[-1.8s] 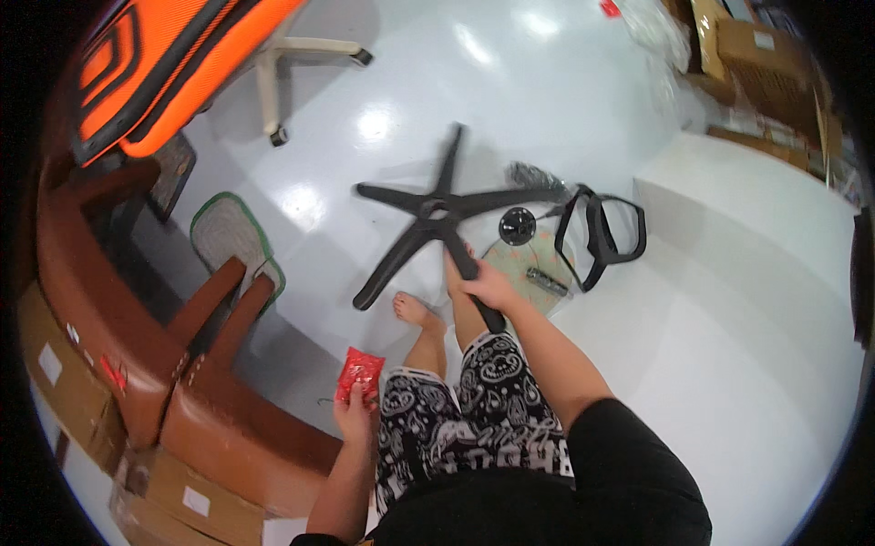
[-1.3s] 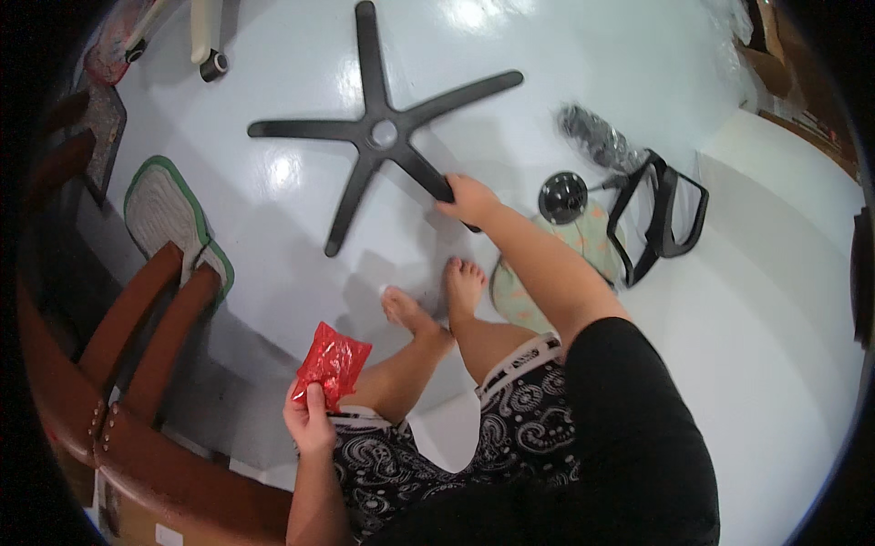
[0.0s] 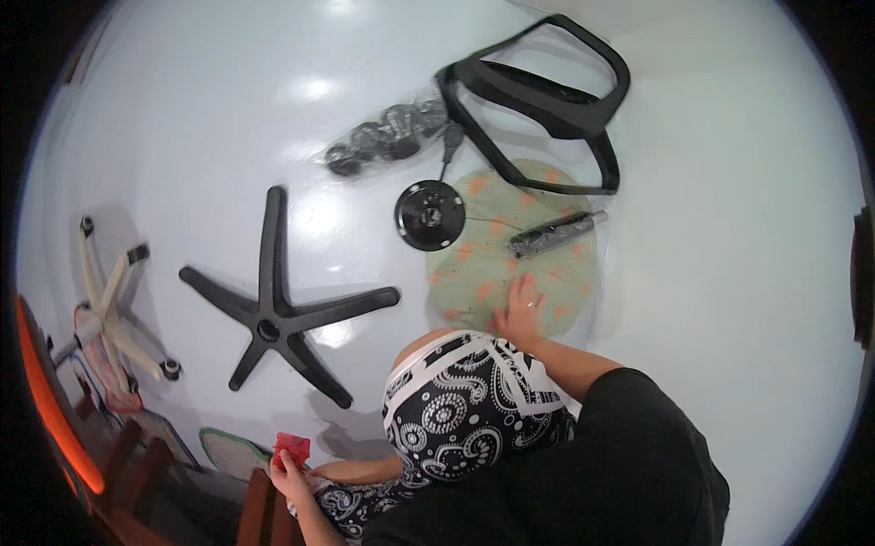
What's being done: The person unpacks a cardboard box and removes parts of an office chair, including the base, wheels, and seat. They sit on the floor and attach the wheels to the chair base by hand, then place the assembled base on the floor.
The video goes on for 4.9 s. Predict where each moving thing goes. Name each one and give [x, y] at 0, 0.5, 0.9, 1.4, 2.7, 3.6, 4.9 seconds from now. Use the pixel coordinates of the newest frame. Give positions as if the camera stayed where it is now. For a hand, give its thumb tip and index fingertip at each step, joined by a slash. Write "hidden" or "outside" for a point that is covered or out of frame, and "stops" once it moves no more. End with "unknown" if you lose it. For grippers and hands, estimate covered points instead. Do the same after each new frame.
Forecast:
red plastic screw packet: [291, 449] [359, 342] [382, 335] [263, 249] [313, 536] [275, 503] [296, 461]
left hand: [280, 450]/[287, 452] [358, 351]/[353, 349] [385, 348]/[377, 343] [268, 249]/[262, 250] outside/[336, 545] [280, 518]/[288, 510] [293, 465]/[283, 453]
right hand: [490, 311]/[507, 283] [526, 214]/[554, 205] [549, 199]/[575, 194] [536, 200]/[555, 195] [325, 521]/[379, 540] [303, 515]/outside [294, 463]/[289, 451]

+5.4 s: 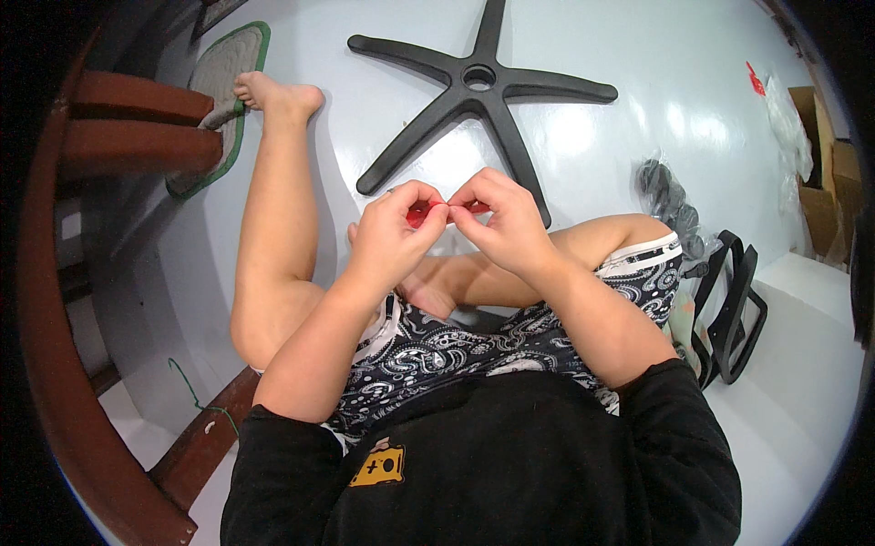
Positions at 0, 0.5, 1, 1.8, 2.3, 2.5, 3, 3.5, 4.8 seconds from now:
red plastic screw packet: [440, 212] [434, 238] [423, 199] [451, 215] [397, 197] [391, 184] [389, 198] [464, 247] [414, 219]
left hand: [437, 208]/[435, 208] [432, 204]/[436, 213] [395, 170]/[397, 163] [439, 212]/[440, 207] [402, 195]/[397, 192] [375, 176]/[379, 169] [409, 202]/[408, 187] [433, 248]/[443, 234] [420, 185]/[426, 187]
right hand: [454, 213]/[458, 207] [451, 227]/[457, 218] [460, 195]/[453, 190] [459, 206]/[459, 211] [414, 195]/[420, 188] [417, 196]/[431, 161] [437, 222]/[444, 212] [476, 262]/[474, 242] [436, 229]/[443, 218]

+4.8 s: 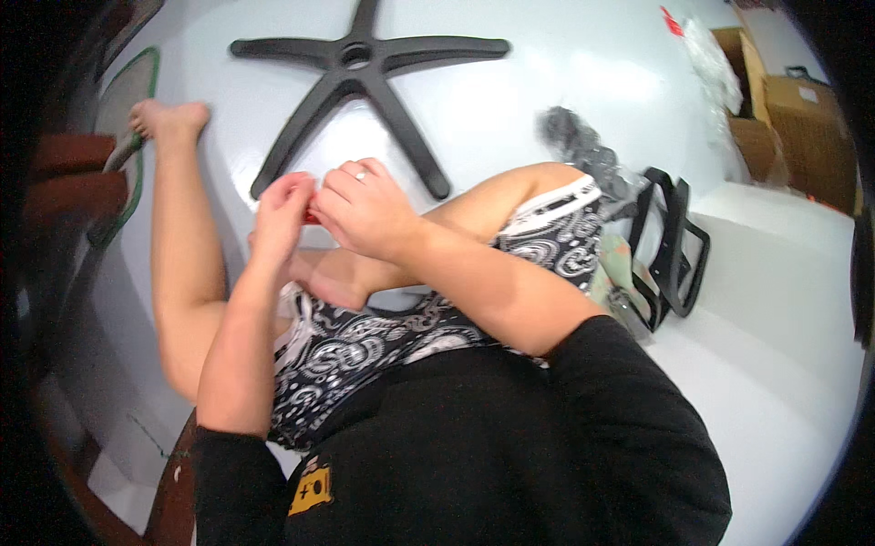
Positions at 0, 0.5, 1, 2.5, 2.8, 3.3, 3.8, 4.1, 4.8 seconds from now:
red plastic screw packet: [312, 214] [311, 142] [386, 126] [517, 47] [687, 86] [646, 127] stops
handful of metal screws: hidden hidden [448, 132] [595, 107] [687, 118] [705, 145] [624, 262] [596, 298] [598, 298]
left hand: [309, 178]/[316, 179] [246, 106]/[267, 98] [369, 87]/[381, 87] [498, 68]/[472, 4] [330, 120]/[333, 104] [269, 167]/[271, 161] [668, 490]/[762, 369] [638, 450]/[715, 368] [616, 431]/[715, 359]
right hand: [326, 219]/[329, 205] [356, 164]/[337, 142] [462, 100]/[426, 80] [563, 69]/[551, 68] [698, 106]/[688, 101] [719, 145]/[704, 127] [626, 246]/[618, 243] [588, 297]/[592, 289] [610, 190]/[621, 167]

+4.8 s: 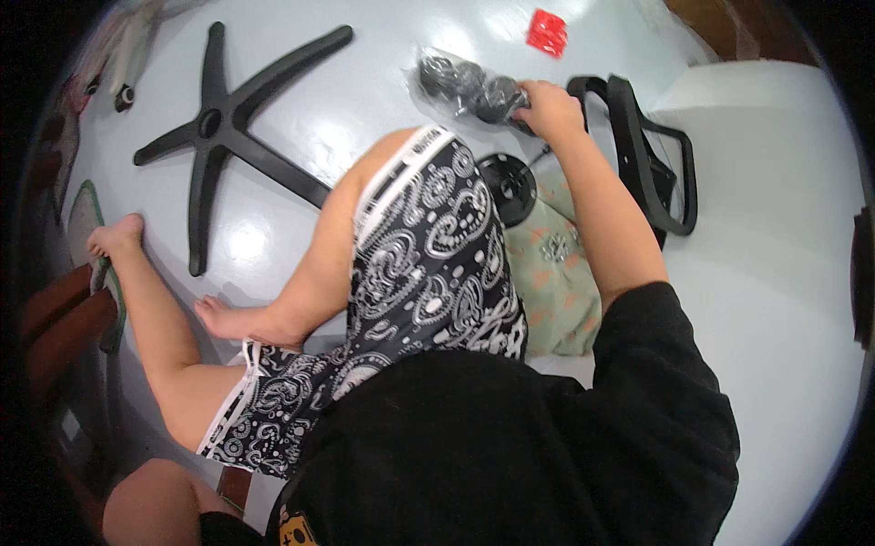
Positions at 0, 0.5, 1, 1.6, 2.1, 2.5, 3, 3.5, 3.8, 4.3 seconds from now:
clear plastic caster bag: [472, 89] [282, 338] [305, 417] [331, 381] [408, 129] [406, 115] [392, 109] [436, 77] [474, 48] [487, 114]
black caster wheel: hidden hidden hidden hidden hidden hidden hidden [397, 87] [456, 77] [481, 151]
left hand: [278, 530]/[238, 525] [367, 343]/[350, 311] [396, 503]/[351, 492] [313, 477]/[266, 469] [411, 133]/[381, 77] [423, 86]/[405, 81] [394, 90]/[395, 82] [414, 32]/[410, 55] [433, 49]/[435, 42] [422, 134]/[416, 134]
right hand: [518, 117]/[522, 85] [390, 327]/[391, 304] [439, 472]/[465, 428] [524, 357]/[533, 353] [490, 115]/[504, 123] [474, 72]/[492, 81] [454, 91]/[446, 86] [456, 80]/[462, 63] [469, 87]/[474, 80] [480, 174]/[486, 131]

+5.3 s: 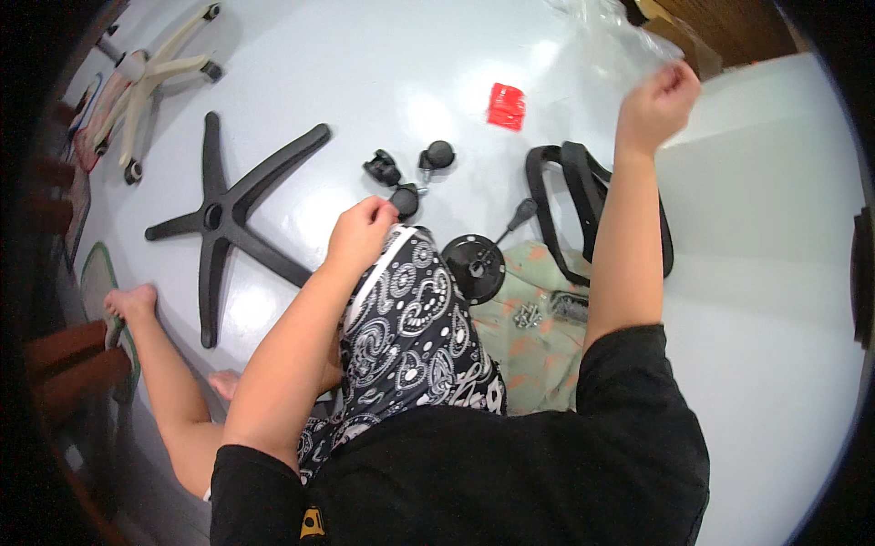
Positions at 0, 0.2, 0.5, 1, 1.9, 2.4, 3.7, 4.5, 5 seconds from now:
black five-arm chair base: [215, 217] [215, 217] [215, 217] [215, 217] [215, 217] [215, 217] [231, 206] [156, 216] [142, 300]
clear plastic caster bag: [622, 41] [622, 95] [619, 93] [615, 90] [615, 90] [615, 90] hidden hidden hidden
black gas lift cylinder: [571, 307] [571, 307] [588, 313] [601, 304] [533, 298] [523, 291] hidden hidden [530, 291]
clear plastic cylinder sleeve: [571, 307] [571, 307] [588, 313] [596, 300] [704, 141] hidden hidden hidden hidden
black caster wheel: [365, 215] [365, 215] [365, 215] [365, 215] [365, 215] [365, 215] [365, 215] [365, 215] [357, 254]
left hand: [389, 208]/[390, 216] [385, 204]/[387, 211] [384, 205]/[387, 215] [380, 203]/[384, 212] [380, 202]/[384, 212] [387, 205]/[391, 214] [236, 307]/[204, 286] [170, 302]/[176, 302] [208, 420]/[209, 404]
right hand: [656, 63]/[668, 62] [626, 85]/[643, 78] [553, 328]/[562, 296] [578, 310]/[584, 305] [810, 207]/[812, 205] [515, 309]/[513, 269] [442, 215]/[435, 184] [438, 190]/[441, 155] [460, 259]/[455, 252]

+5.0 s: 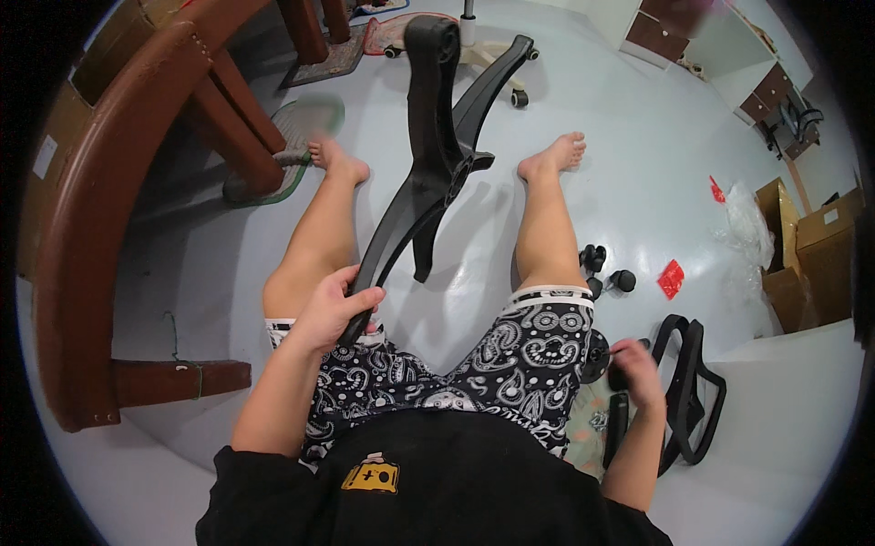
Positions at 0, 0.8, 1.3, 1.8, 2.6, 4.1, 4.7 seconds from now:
black five-arm chair base: [444, 175] [401, 206] [391, 222] [406, 223] [408, 237] [413, 250] [407, 251]
black caster wheel: [553, 302] [520, 341] [461, 361] [443, 380] [440, 382] [434, 394] [441, 411]
left hand: [382, 291]/[381, 284] [368, 313]/[372, 311] [381, 313]/[394, 314] [397, 315]/[408, 314] [404, 299]/[406, 307] [405, 308]/[404, 319] [387, 305]/[409, 337]
right hand: [618, 356]/[614, 351] [538, 318]/[507, 304] [462, 355]/[440, 327] [438, 394]/[431, 358] [427, 370]/[431, 351] [430, 371]/[427, 366] [420, 422]/[429, 382]

